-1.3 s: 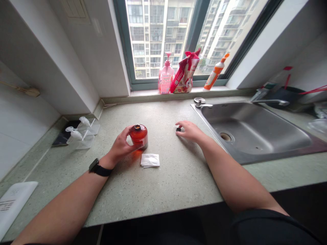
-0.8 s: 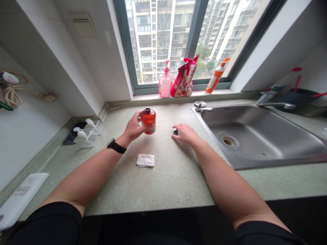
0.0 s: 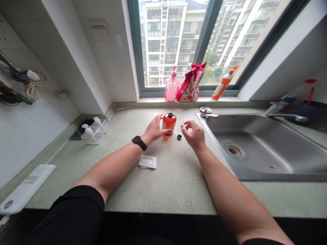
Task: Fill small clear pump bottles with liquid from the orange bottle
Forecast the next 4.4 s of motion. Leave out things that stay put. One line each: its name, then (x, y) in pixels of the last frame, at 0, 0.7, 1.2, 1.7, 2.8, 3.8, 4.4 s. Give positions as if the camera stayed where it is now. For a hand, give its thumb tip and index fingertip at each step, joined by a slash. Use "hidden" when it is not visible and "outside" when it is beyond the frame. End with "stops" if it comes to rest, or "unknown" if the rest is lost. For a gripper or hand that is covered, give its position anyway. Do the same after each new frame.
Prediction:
small clear square bottle: (90, 137) (88, 136) (104, 132) (144, 138) (145, 141) stops
white pump head with tube: (86, 127) (88, 127) (94, 122) (150, 131) (150, 134) stops
left hand: (172, 131)/(165, 116) (96, 138)/(81, 134) (111, 138)/(102, 129) (146, 146)/(145, 133) (148, 148)/(147, 135) stops
right hand: (182, 126)/(184, 126) (156, 151)/(155, 153) (153, 148)/(151, 147) (145, 134)/(149, 133) (146, 139)/(149, 135) (145, 141)/(146, 136) (145, 139)/(146, 135)

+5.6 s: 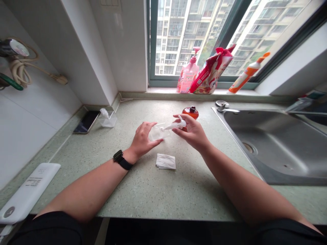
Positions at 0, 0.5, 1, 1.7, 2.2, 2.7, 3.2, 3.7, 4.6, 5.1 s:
orange bottle: (190, 114) (190, 114) (190, 114) (190, 114) (190, 114) (190, 114) (187, 119) (186, 120) (178, 123) (178, 124)
white pump head with tube: (178, 125) (184, 131) (214, 126) (217, 138) (215, 140) stops
left hand: (163, 140)/(158, 124) (162, 139)/(158, 124) (163, 141)/(160, 126) (162, 140)/(159, 127) (162, 140)/(158, 127) (162, 141)/(159, 126) (162, 142)/(160, 126) (162, 143)/(156, 131) (164, 141)/(156, 127) (166, 142)/(157, 128)
right hand: (172, 130)/(172, 118) (182, 136)/(181, 132) (210, 128)/(211, 126) (213, 141)/(211, 139) (211, 136)/(210, 130) (188, 125)/(197, 114) (179, 123)/(190, 114) (177, 126)/(187, 115) (179, 129)/(178, 117) (181, 128)/(178, 117)

